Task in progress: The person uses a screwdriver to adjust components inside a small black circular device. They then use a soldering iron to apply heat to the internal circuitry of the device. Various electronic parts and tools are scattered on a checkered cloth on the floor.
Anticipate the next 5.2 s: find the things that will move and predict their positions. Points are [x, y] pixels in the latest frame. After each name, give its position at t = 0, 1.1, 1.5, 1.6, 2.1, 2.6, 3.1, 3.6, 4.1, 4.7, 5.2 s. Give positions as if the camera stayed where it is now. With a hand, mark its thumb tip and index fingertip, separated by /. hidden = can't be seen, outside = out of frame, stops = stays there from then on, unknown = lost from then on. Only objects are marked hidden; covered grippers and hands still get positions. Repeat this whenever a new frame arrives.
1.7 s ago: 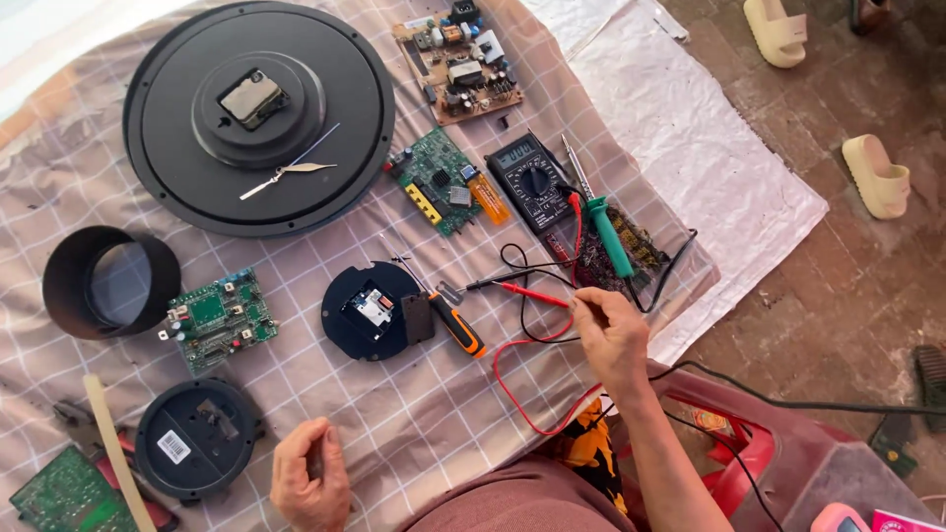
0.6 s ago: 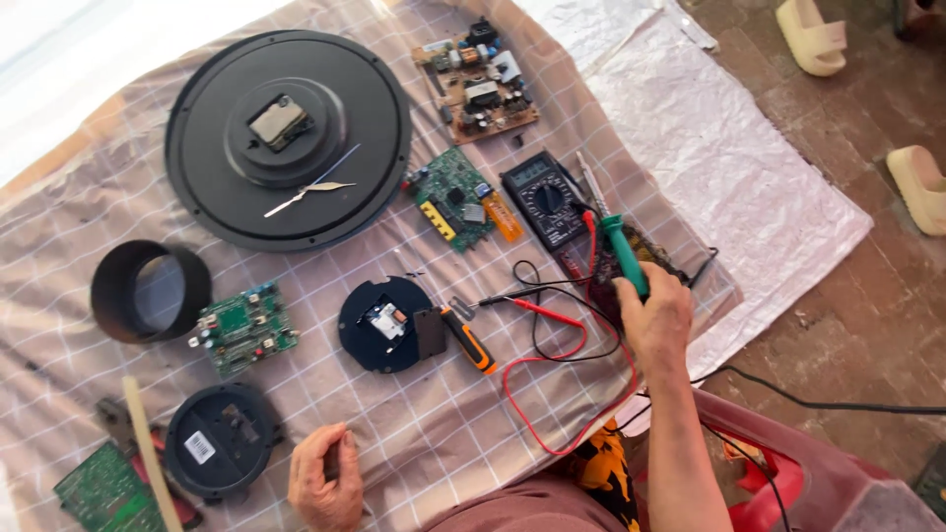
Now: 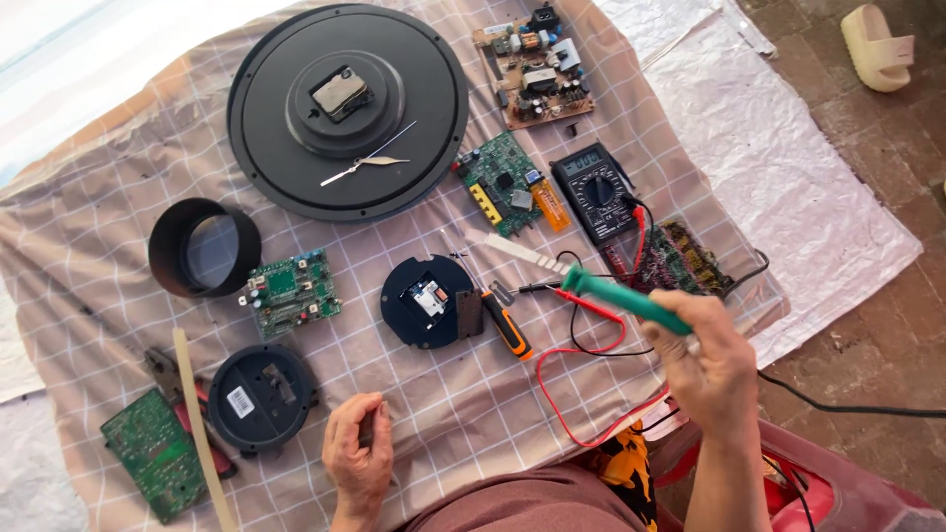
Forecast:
green-handled soldering iron: [594, 287] [467, 443] [511, 414] [510, 406] [489, 386] [489, 380] [494, 376] [493, 388] [493, 382] [490, 383] [644, 280]
small black circular device with exposed circuitry: [427, 301] [427, 301] [427, 301] [427, 301] [427, 301] [427, 301] [427, 301] [416, 318] stops
small black rectangular cover: [469, 312] [469, 312] [469, 312] [469, 312] [469, 312] [469, 312] [469, 312] [452, 353] stops
left hand: [381, 407]/[378, 400] [398, 435]/[425, 422] [433, 387]/[403, 355] [440, 369]/[387, 326] [450, 348]/[383, 301] [443, 344]/[378, 301] [420, 338]/[375, 305] [424, 351]/[377, 303] stops
right hand: [649, 332]/[660, 300] [509, 499]/[505, 428] [538, 447]/[538, 419] [538, 439]/[541, 409] [513, 413]/[517, 391] [514, 403]/[518, 378] [517, 396]/[519, 375] [524, 400]/[525, 382] [523, 395]/[524, 376] [521, 396]/[522, 376] [669, 288]/[672, 278]

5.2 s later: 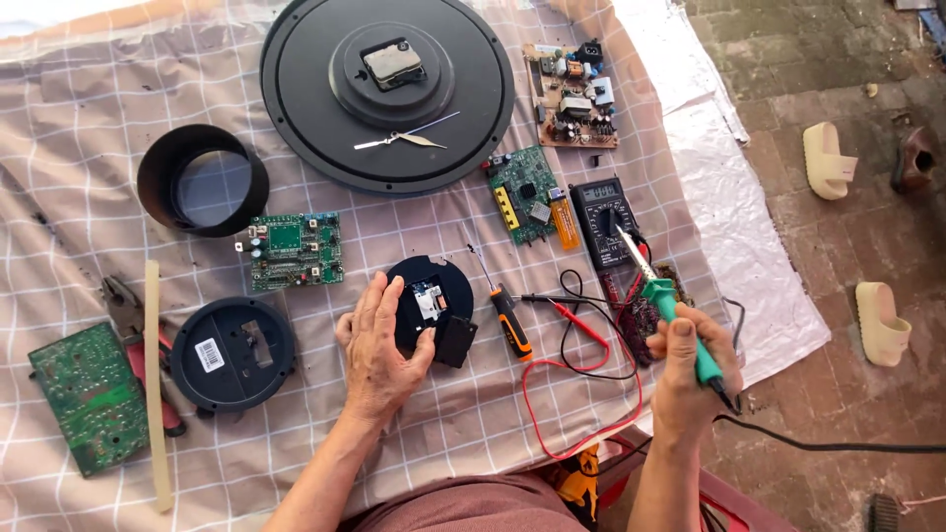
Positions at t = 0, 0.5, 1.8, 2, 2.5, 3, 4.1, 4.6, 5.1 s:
green-handled soldering iron: [667, 306] [621, 301] [601, 295] [595, 294] [584, 289] [581, 288] [536, 401] [539, 398] [523, 384]
small black rectangular cover: [454, 341] [454, 341] [454, 341] [454, 341] [454, 341] [454, 341] [454, 341] [483, 339] [479, 345]
right hand: [683, 318]/[683, 310] [634, 314]/[635, 301] [611, 300]/[614, 294] [608, 299]/[611, 292] [594, 290]/[599, 286] [588, 288]/[593, 287] [561, 411]/[560, 398] [559, 408]/[559, 397] [540, 396]/[541, 385]

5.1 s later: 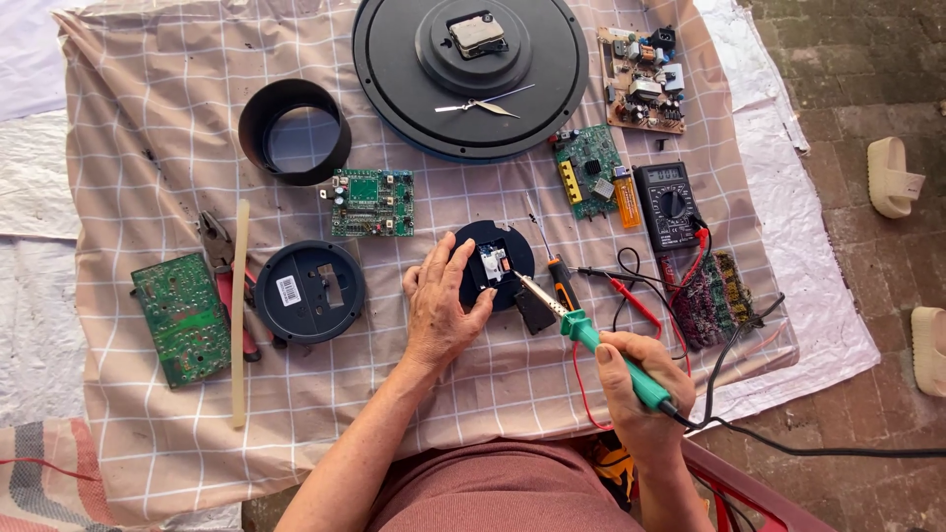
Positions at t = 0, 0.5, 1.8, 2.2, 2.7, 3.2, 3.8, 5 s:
green-handled soldering iron: [588, 337] [582, 332] [650, 304] [650, 268] [645, 263] [639, 263] [641, 265] [586, 327]
right hand: [605, 349]/[606, 340] [597, 343]/[598, 334] [667, 316]/[671, 311] [661, 270]/[666, 268] [653, 260]/[659, 260] [645, 263]/[650, 264] [644, 269]/[649, 268] [608, 331]/[604, 328]

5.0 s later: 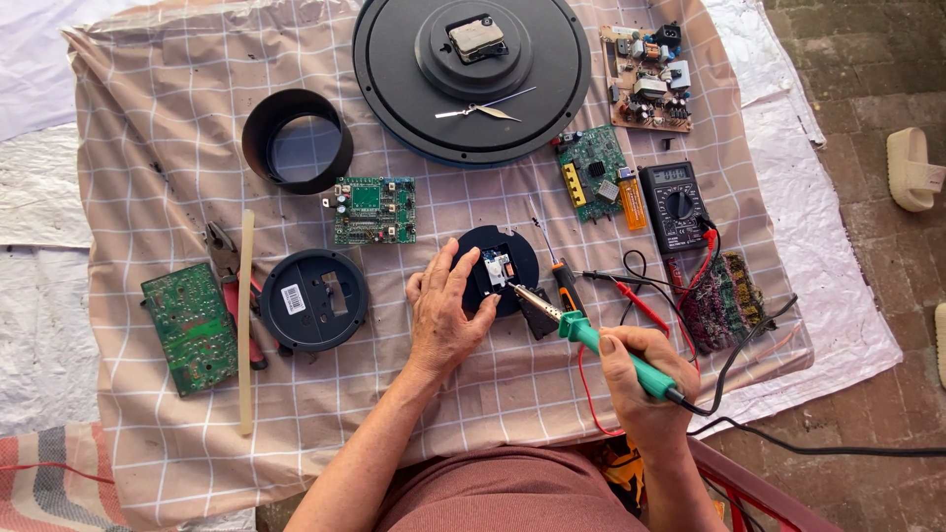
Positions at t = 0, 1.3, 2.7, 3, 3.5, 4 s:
green-handled soldering iron: [588, 335] [665, 271] [658, 254] [654, 255] [652, 257] [623, 260]
right hand: [610, 340]/[606, 337] [681, 271]/[681, 274] [672, 247]/[674, 254] [668, 250]/[671, 257] [666, 249]/[670, 256] [668, 229]/[655, 249]

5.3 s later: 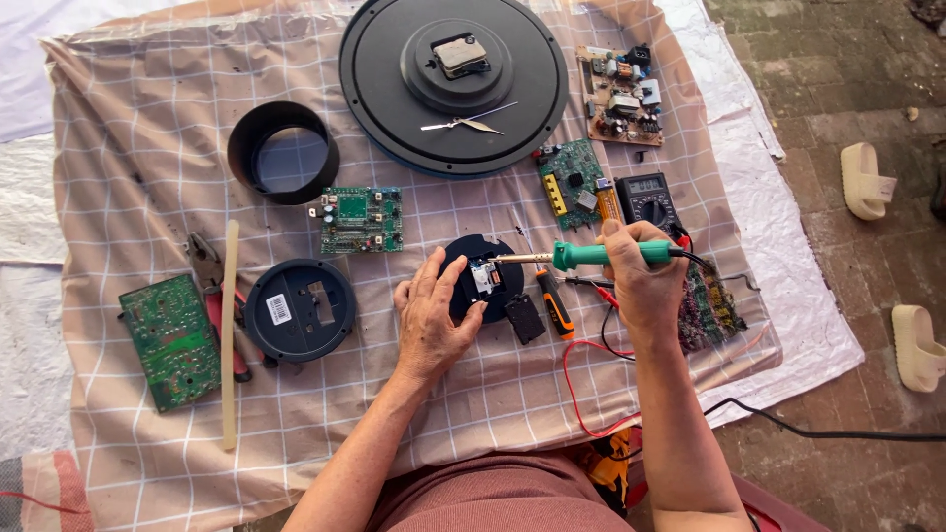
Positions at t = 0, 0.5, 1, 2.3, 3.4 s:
green-handled soldering iron: [582, 256] [583, 256] [608, 259] [636, 259] [631, 260]
right hand: [606, 222]/[601, 240] [606, 225]/[602, 244] [653, 230]/[641, 244] [663, 253]/[659, 265] [652, 261]/[647, 264]

